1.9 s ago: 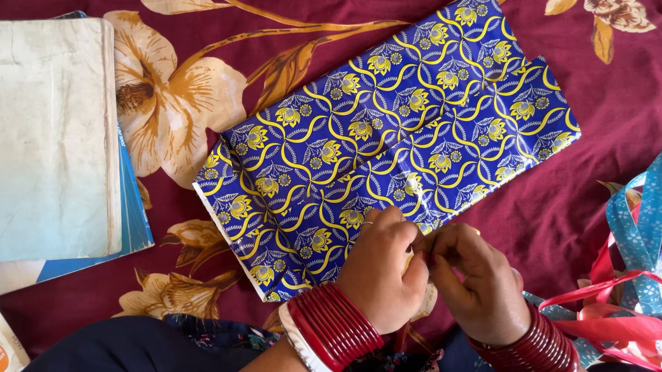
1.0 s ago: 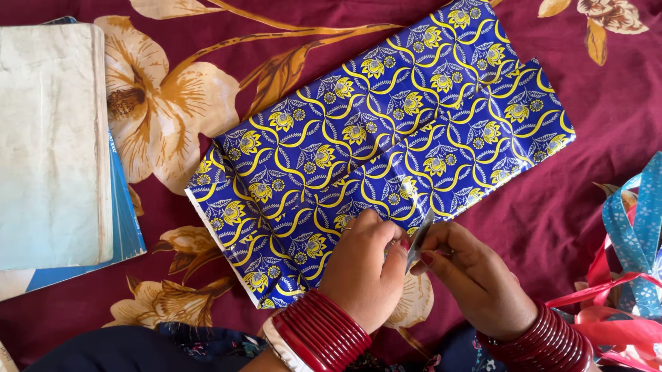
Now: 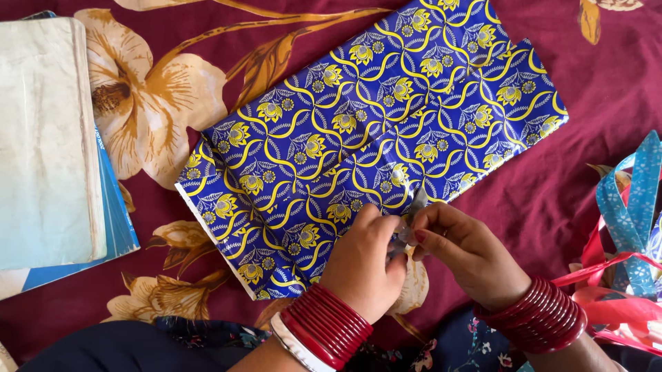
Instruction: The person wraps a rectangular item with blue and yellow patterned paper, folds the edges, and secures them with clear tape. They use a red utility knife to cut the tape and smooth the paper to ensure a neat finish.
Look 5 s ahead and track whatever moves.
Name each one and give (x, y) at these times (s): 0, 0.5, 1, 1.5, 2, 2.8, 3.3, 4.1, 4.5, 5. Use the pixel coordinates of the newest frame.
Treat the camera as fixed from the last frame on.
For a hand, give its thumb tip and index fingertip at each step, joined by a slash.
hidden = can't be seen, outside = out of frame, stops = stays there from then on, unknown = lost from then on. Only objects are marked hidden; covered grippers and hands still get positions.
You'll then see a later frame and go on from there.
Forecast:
red-handled knife: (399, 246) (398, 257) (400, 261) (429, 226) (418, 227) (418, 241) (422, 245) (420, 251) (417, 253) (413, 250)
left hand: (402, 256)/(398, 227) (394, 230)/(390, 233) (401, 229)/(397, 226) (406, 223)/(405, 223) (406, 227)/(403, 225) (403, 239)/(412, 241) (395, 215)/(403, 224) (406, 238)/(400, 236) (406, 245)/(403, 244) (406, 252)/(413, 247)
right hand: (420, 235)/(412, 233) (422, 241)/(413, 233) (395, 261)/(420, 242) (440, 220)/(422, 217) (418, 229)/(409, 247) (432, 229)/(418, 263) (437, 226)/(414, 257) (433, 230)/(414, 258) (426, 233)/(421, 263) (422, 240)/(410, 270)

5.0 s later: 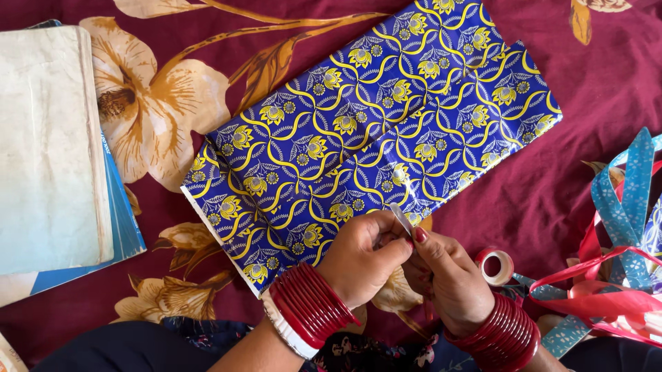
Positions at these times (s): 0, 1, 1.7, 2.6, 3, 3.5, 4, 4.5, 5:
red-handled knife: (417, 246) (418, 254) (421, 255) (417, 253) (417, 247) (418, 250) (454, 250) (515, 190) (520, 198)
piece of clear tape: hidden hidden hidden hidden hidden hidden (393, 219) (413, 213) (416, 218)
left hand: (410, 247)/(417, 242) (412, 232)/(410, 237) (414, 230)/(405, 237) (404, 232)/(396, 231) (408, 244)/(414, 238) (406, 243)/(409, 240) (382, 201)/(383, 203) (403, 212)/(402, 212) (405, 218)/(407, 213)
right hand: (425, 235)/(414, 265) (422, 236)/(420, 270) (431, 230)/(413, 262) (420, 232)/(412, 260) (422, 236)/(414, 263) (425, 234)/(411, 260) (466, 213)/(458, 247) (512, 197)/(533, 166) (428, 232)/(416, 231)

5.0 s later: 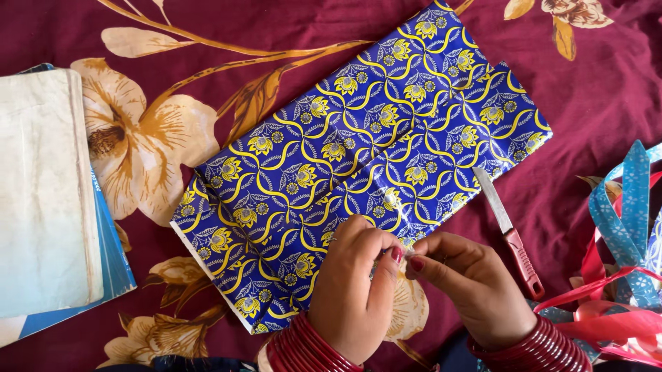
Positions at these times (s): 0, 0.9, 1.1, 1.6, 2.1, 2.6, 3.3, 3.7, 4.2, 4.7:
piece of clear tape: (407, 249) (403, 256) (399, 255) (401, 249) (397, 253) (394, 254) (400, 256) (399, 248) (404, 237) hidden
left hand: (393, 254)/(396, 248) (396, 258)/(389, 258) (393, 255)/(386, 257) (393, 259)/(389, 251) (383, 265)/(380, 259) (385, 265)/(379, 264) (385, 248)/(374, 241) (392, 261)/(384, 256) (299, 217)/(277, 181) (171, 190)/(162, 216)
right hand: (420, 261)/(408, 260) (409, 265)/(404, 265) (412, 266)/(405, 265) (417, 253)/(406, 250) (399, 263)/(409, 229) (399, 266)/(413, 250) (418, 249)/(427, 239) (419, 251)/(421, 234) (430, 241)/(440, 220) (265, 354)/(266, 332)

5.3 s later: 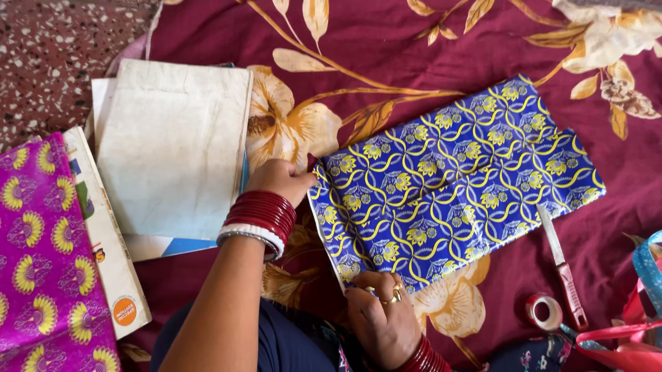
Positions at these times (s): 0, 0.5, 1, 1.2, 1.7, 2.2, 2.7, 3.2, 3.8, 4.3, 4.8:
blue and yellow paper-wrapped package: (455, 186) (457, 179) (465, 181) (467, 181) (466, 178) stops
piece of clear tape: hidden hidden hidden hidden hidden hidden (374, 180) (367, 163) (361, 162) stops
left hand: (311, 178)/(298, 186) (319, 175)/(310, 182) (339, 164)/(336, 174) (345, 164)/(343, 175) (361, 203)/(355, 190) (366, 205)/(356, 181) (365, 202)/(352, 160) (363, 200)/(345, 160) (361, 197)/(345, 159) (362, 199)/(345, 158) (357, 192)/(346, 158)
right hand: (356, 301)/(354, 287) (362, 286)/(369, 276) (393, 277)/(420, 257) (405, 269)/(434, 252) (405, 259)/(432, 243) (415, 246)/(441, 228) (397, 177)/(395, 165) (389, 159)/(387, 147) (379, 151)/(382, 144) (380, 154)/(384, 142) (363, 164)/(383, 144)

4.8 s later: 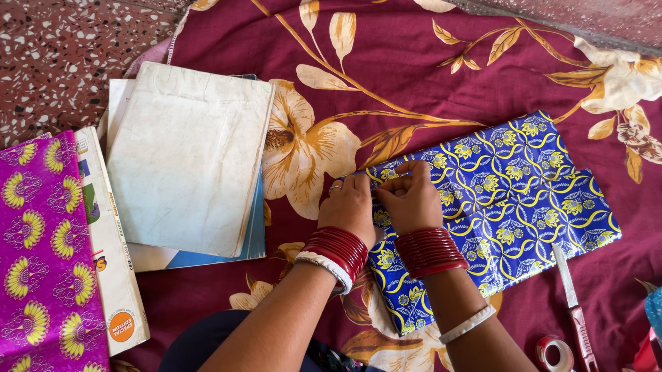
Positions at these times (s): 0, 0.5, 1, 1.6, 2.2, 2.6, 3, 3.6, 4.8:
left hand: (371, 222)/(362, 186) (371, 221)/(362, 186) (383, 217)/(361, 177) (445, 280)/(451, 267) (478, 320)/(477, 291) (447, 304)/(446, 260) (393, 291)/(381, 276) (396, 299)/(383, 272) (394, 289)/(396, 268)
right hand: (379, 193)/(400, 175) (374, 191)/(410, 163) (406, 174)/(423, 164) (489, 316)/(470, 298) (496, 320)/(481, 312) (513, 318)/(498, 311) (524, 296)/(519, 281) (424, 290)/(436, 264) (432, 290)/(421, 290)

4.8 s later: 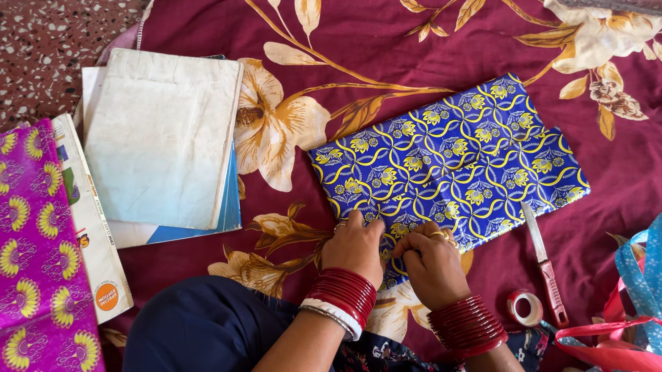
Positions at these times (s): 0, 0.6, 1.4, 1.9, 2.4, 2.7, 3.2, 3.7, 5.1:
blue and yellow paper-wrapped package: (450, 180) (450, 179) (447, 181) (442, 194) (443, 203) (435, 200) (444, 194) (440, 202) (440, 205)
red-handled knife: (544, 262) (544, 262) (544, 262) (552, 267) (617, 265) stops
left hand: (374, 253)/(375, 234) (373, 252)/(374, 232) (375, 251)/(377, 230) (369, 206)/(352, 173) (361, 225)/(340, 208) (420, 260)/(417, 215) (442, 256)/(444, 210) (452, 240)/(449, 187) (459, 168)/(464, 130)
right hand: (410, 252)/(400, 253) (400, 254)/(401, 252) (417, 246)/(437, 235) (548, 279)/(569, 265) (493, 261)/(506, 229) (467, 253)/(475, 220) (451, 249)/(455, 220) (465, 229)/(466, 195) (482, 152)/(481, 147)

